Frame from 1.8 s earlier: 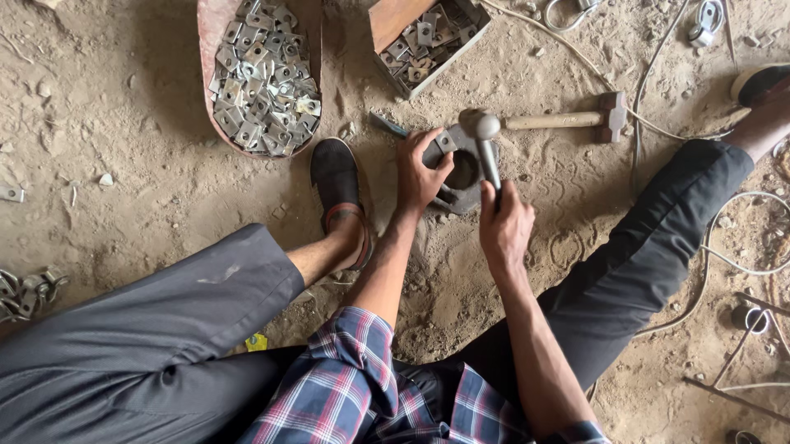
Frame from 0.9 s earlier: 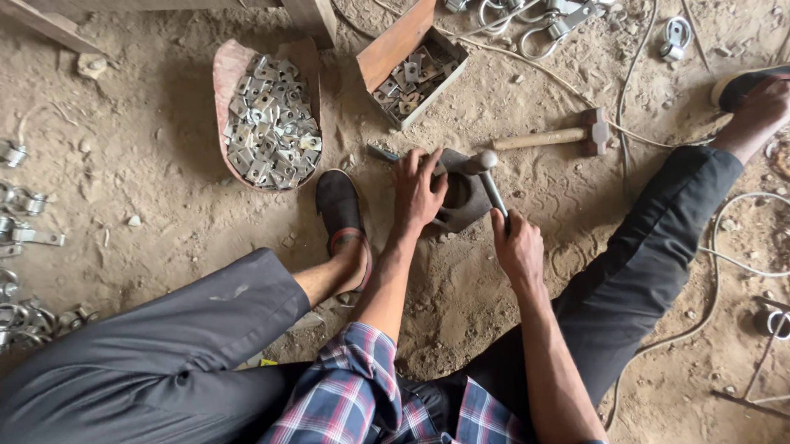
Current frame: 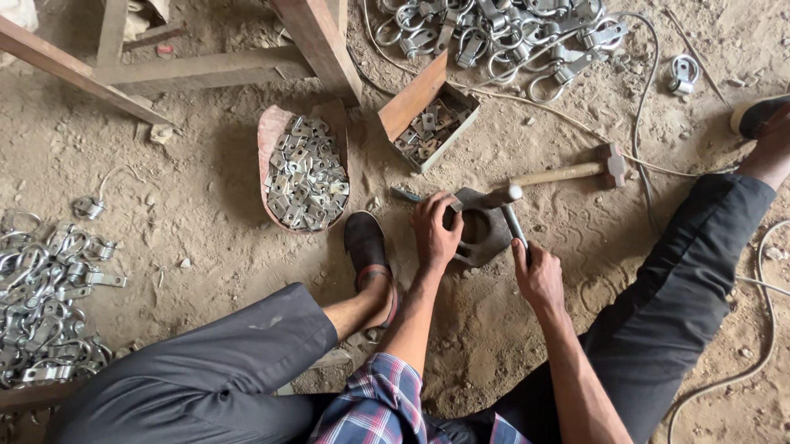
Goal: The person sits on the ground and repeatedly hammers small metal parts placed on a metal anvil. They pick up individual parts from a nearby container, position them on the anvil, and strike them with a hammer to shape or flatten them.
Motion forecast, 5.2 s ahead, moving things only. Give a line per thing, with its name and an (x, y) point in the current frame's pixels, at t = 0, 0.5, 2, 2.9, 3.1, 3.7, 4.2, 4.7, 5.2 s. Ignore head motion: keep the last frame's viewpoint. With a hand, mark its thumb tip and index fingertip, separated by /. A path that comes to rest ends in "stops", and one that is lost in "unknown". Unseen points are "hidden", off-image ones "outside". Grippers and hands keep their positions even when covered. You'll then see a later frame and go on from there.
ball-peen hammer with metal shaft: (512, 222) (504, 216) (471, 211) (469, 215) (478, 209) (481, 221) (476, 235) stops
left hand: (460, 214)/(453, 200) (459, 212)/(449, 190) (455, 209)/(442, 192) stops
right hand: (517, 242)/(520, 261) (510, 239)/(516, 231) (479, 240)/(478, 213) (483, 241)/(479, 216) (486, 240)/(485, 214) (487, 250)/(488, 220) (479, 258)/(486, 226) (481, 259)/(484, 230) (480, 263)/(484, 232)

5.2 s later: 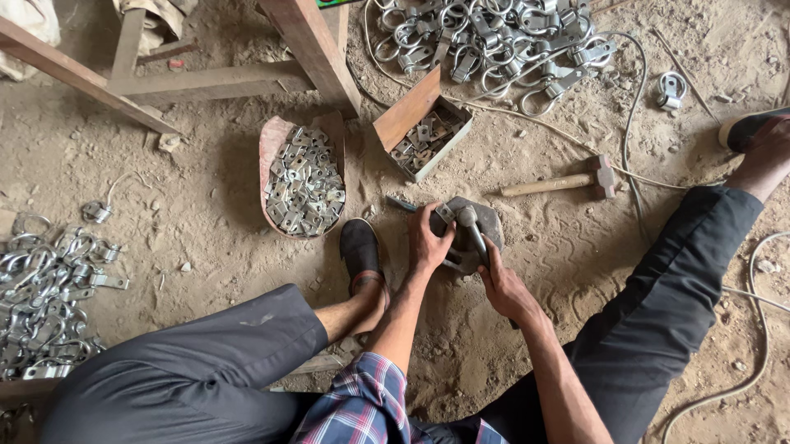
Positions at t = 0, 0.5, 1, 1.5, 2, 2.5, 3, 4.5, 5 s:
ball-peen hammer with metal shaft: (479, 244) (480, 244) (481, 244) (481, 241) (481, 240) (482, 240) (482, 240) (469, 214) (469, 210)
right hand: (481, 270)/(486, 240) (481, 267)/(485, 238) (481, 266)/(485, 238) (482, 264)/(486, 236) (482, 264)/(486, 235) (482, 263)/(487, 234) (482, 263)/(487, 234) (477, 239)/(475, 213) (474, 239)/(475, 213)

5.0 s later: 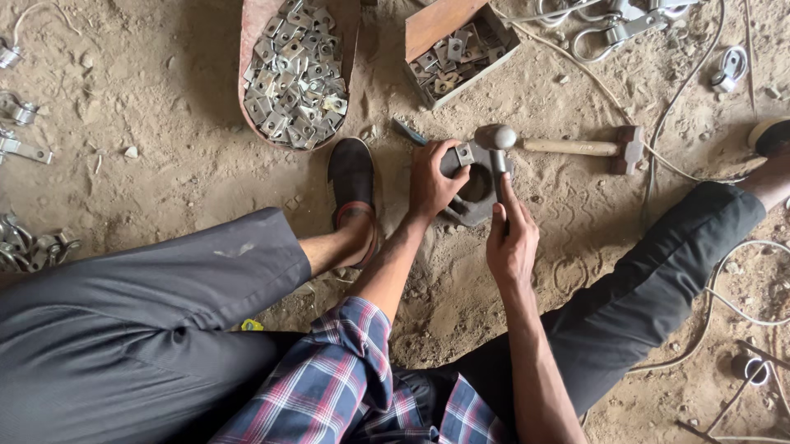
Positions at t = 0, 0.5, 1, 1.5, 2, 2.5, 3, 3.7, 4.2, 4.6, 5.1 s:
ball-peen hammer with metal shaft: (501, 170) (499, 172) (502, 187) (502, 196) stops
right hand: (498, 205)/(508, 176) (496, 208)/(504, 176) (501, 219)/(510, 184) (495, 229)/(516, 187) stops

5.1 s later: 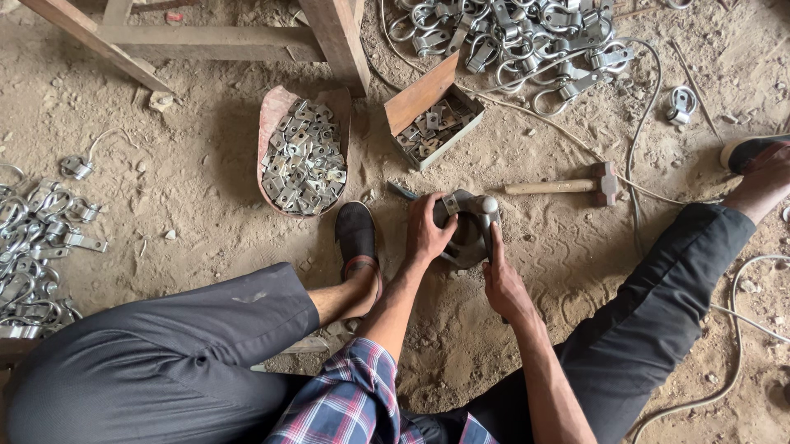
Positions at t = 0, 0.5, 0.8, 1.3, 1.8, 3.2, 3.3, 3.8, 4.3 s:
ball-peen hammer with metal shaft: (489, 234) (487, 217) (478, 207) (486, 214) (488, 226) stops
right hand: (488, 267)/(501, 226) (492, 242)/(495, 215) (484, 237)/(486, 210) (491, 243)/(495, 215) (483, 253)/(499, 215) (489, 259)/(506, 219) stops

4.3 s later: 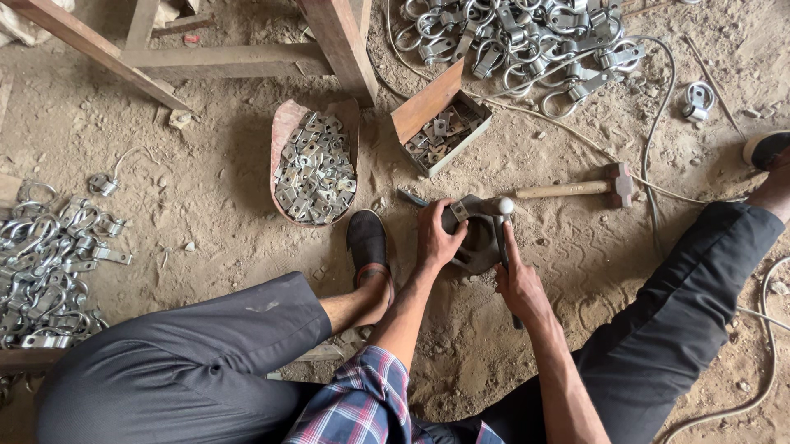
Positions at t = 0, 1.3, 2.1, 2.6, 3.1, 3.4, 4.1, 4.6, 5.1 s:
ball-peen hammer with metal shaft: (501, 239) (500, 239) (500, 237) (499, 238) (499, 239) (500, 239) (500, 239) (499, 240) (491, 224)
right hand: (499, 267)/(516, 225) (500, 267)/(515, 225) (499, 264)/(514, 223) (499, 265)/(513, 224) (500, 265)/(514, 224) (501, 266)/(514, 225) (500, 266)/(514, 225) (499, 267)/(513, 225) (494, 247)/(505, 215)

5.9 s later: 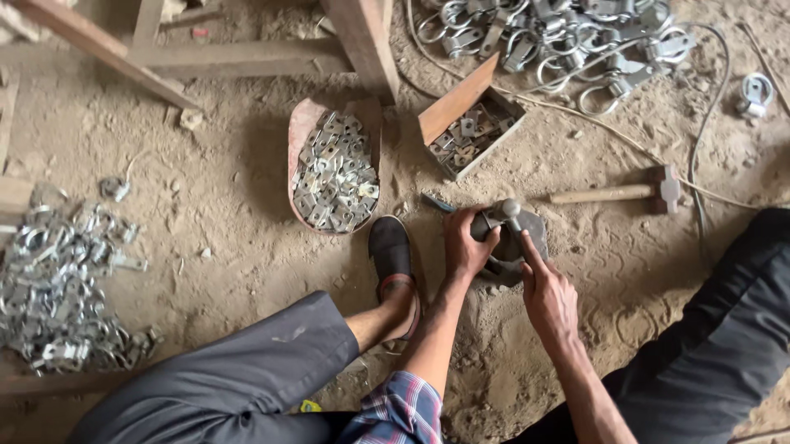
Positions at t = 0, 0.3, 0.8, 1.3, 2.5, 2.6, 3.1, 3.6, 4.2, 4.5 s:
right hand: (524, 264)/(529, 228) (533, 268)/(535, 232) (531, 263)/(536, 230) (522, 268)/(522, 235) (515, 277)/(520, 238) stops

